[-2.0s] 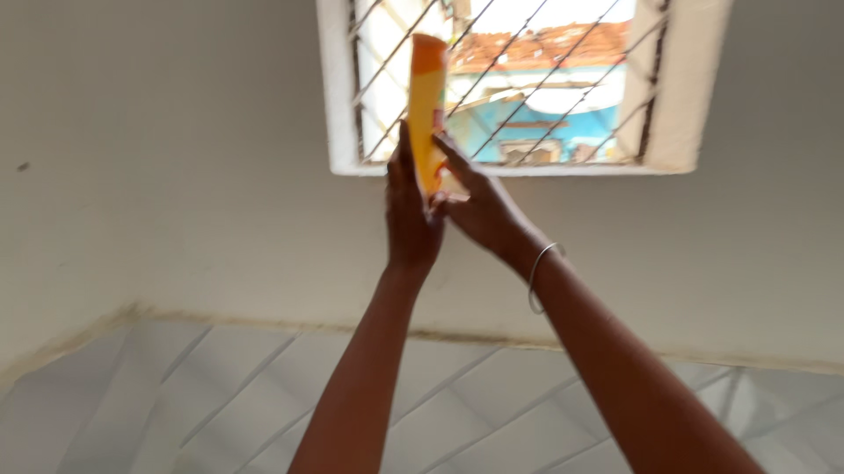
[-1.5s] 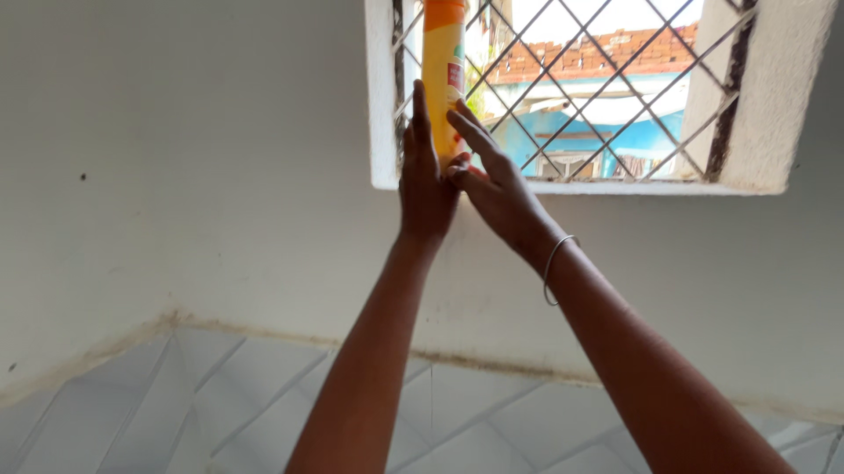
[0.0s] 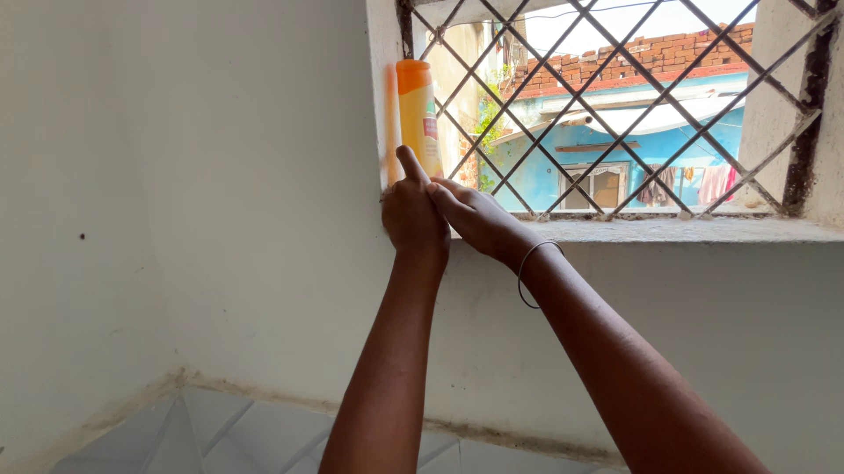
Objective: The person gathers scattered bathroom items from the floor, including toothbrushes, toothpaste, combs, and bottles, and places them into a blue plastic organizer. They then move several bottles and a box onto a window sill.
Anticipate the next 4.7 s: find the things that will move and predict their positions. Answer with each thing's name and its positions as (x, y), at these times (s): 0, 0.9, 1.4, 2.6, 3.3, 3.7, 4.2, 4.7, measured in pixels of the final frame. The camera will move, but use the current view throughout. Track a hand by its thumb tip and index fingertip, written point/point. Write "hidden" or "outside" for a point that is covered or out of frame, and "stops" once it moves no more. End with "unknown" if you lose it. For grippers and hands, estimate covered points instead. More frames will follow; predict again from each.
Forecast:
yellow bottle with orange cap: (418, 132) (418, 129) (425, 120) (401, 134) hidden hidden hidden hidden
left hand: (433, 179)/(401, 152) (421, 186)/(401, 141) (422, 194)/(400, 173) (585, 260)/(546, 202) outside unknown
right hand: (435, 187)/(428, 182) (430, 183)/(424, 178) (428, 175)/(437, 164) (563, 292)/(578, 229) unknown

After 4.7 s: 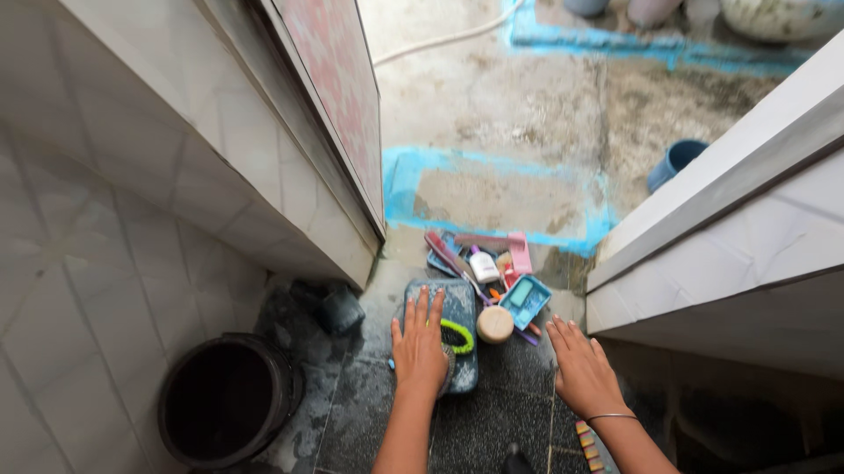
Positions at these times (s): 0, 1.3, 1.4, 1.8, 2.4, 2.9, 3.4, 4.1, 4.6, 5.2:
white lotion bottle with purple cap: (483, 266) (483, 266) (483, 266) (480, 247) (494, 226) (451, 141) (359, 124) outside outside hidden
left hand: (437, 351)/(436, 290) (498, 243)/(481, 229) (493, 229)/(475, 214) (485, 229)/(463, 218) (497, 204)/(475, 181) (460, 117)/(416, 83) (317, 140)/(214, 66) unknown
right hand: (563, 366)/(549, 323) (521, 246)/(530, 230) (514, 236)/(520, 220) (487, 234)/(488, 226) (496, 211)/(500, 192) (450, 151)/(464, 90) (300, 194)/(327, 52) unknown

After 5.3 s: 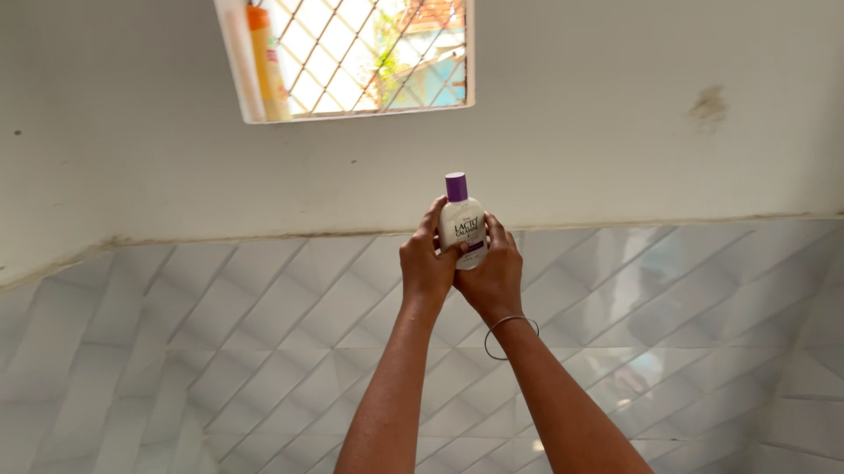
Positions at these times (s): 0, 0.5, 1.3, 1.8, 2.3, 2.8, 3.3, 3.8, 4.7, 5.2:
white lotion bottle with purple cap: (462, 225) (387, 180) (340, 128) (302, 77) (305, 67) (307, 70) (309, 74) (306, 76) (293, 69) (293, 69)
left hand: (464, 246)/(442, 198) (386, 199)/(364, 152) (347, 141)/(317, 98) (314, 94)/(281, 52) (309, 88)/(286, 54) (305, 93)/(301, 89) (308, 95)/(303, 92) (306, 95)/(304, 99) (306, 111)/(300, 91) (368, 114)/(356, 90)
right hand: (443, 256)/(489, 213) (372, 212)/(412, 167) (331, 164)/(358, 111) (304, 117)/(321, 66) (311, 98)/(319, 79) (316, 97)/(323, 88) (314, 100)/(327, 88) (312, 102)/(325, 92) (320, 108)/(317, 86) (394, 122)/(396, 90)

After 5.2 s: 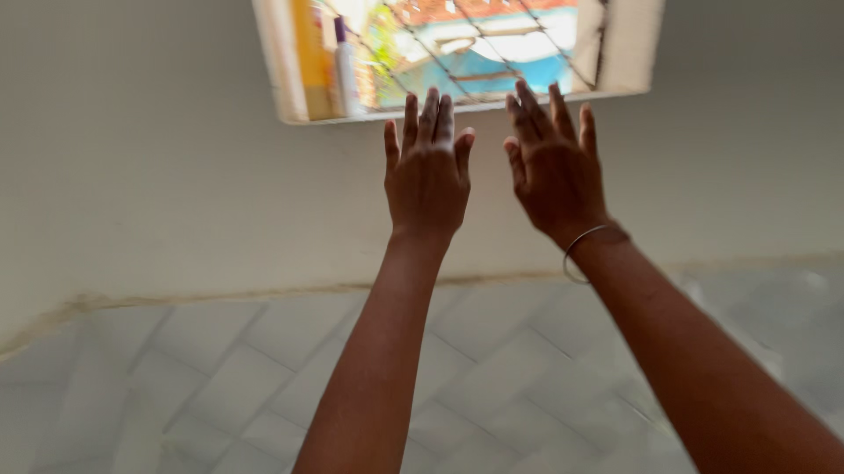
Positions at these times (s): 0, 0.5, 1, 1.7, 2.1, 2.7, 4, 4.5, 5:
left hand: (467, 133)/(444, 99) (817, 249)/(798, 202) outside unknown
right hand: (509, 143)/(510, 95) outside unknown

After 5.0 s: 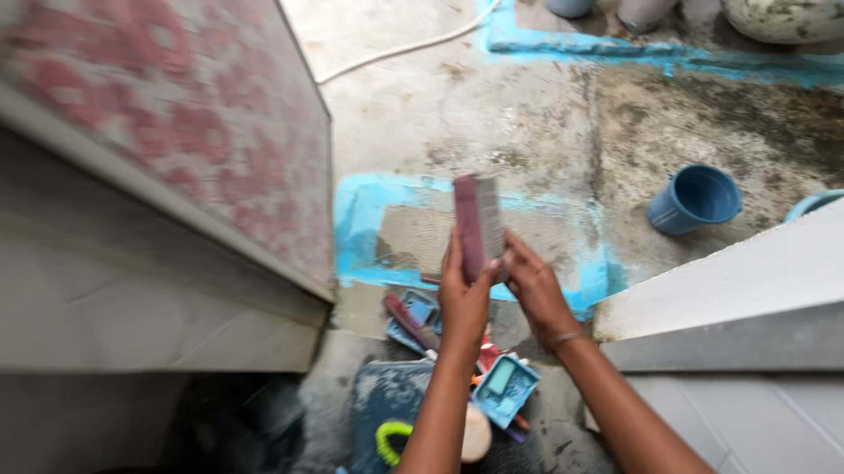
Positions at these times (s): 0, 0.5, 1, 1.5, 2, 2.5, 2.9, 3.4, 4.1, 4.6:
pink carton box: (479, 226) (373, 312) hidden hidden hidden hidden hidden hidden hidden hidden
left hand: (496, 260)/(455, 225) (398, 423)/(318, 275) unknown
right hand: (508, 255)/(502, 229) (433, 365)/(443, 243) unknown

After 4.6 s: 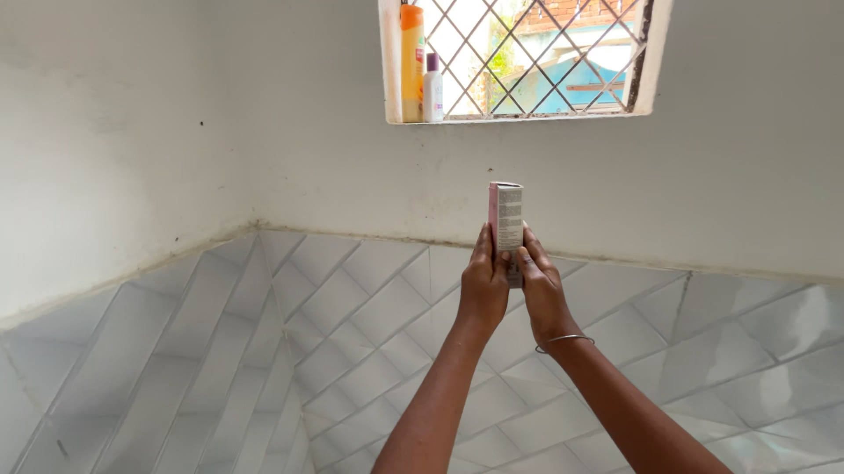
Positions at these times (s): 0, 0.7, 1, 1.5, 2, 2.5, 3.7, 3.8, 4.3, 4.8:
pink carton box: (506, 230) (471, 162) (452, 133) (446, 72) (449, 77) (446, 91) (423, 88) (423, 87) (433, 84) (434, 87)
left hand: (503, 248)/(483, 221) (464, 183)/(453, 158) (447, 151)/(437, 126) (438, 95)/(433, 76) (454, 93)/(440, 79) (458, 110)/(434, 94) (435, 110)/(416, 102) (436, 109)/(416, 101) (439, 101)/(420, 93) (433, 109)/(418, 98)
right hand: (522, 249)/(521, 225) (486, 204)/(484, 155) (463, 165)/(465, 122) (454, 112)/(461, 69) (457, 110)/(462, 68) (462, 125)/(472, 96) (446, 107)/(454, 105) (444, 106)/(446, 105) (446, 101)/(450, 99) (450, 104)/(456, 99)

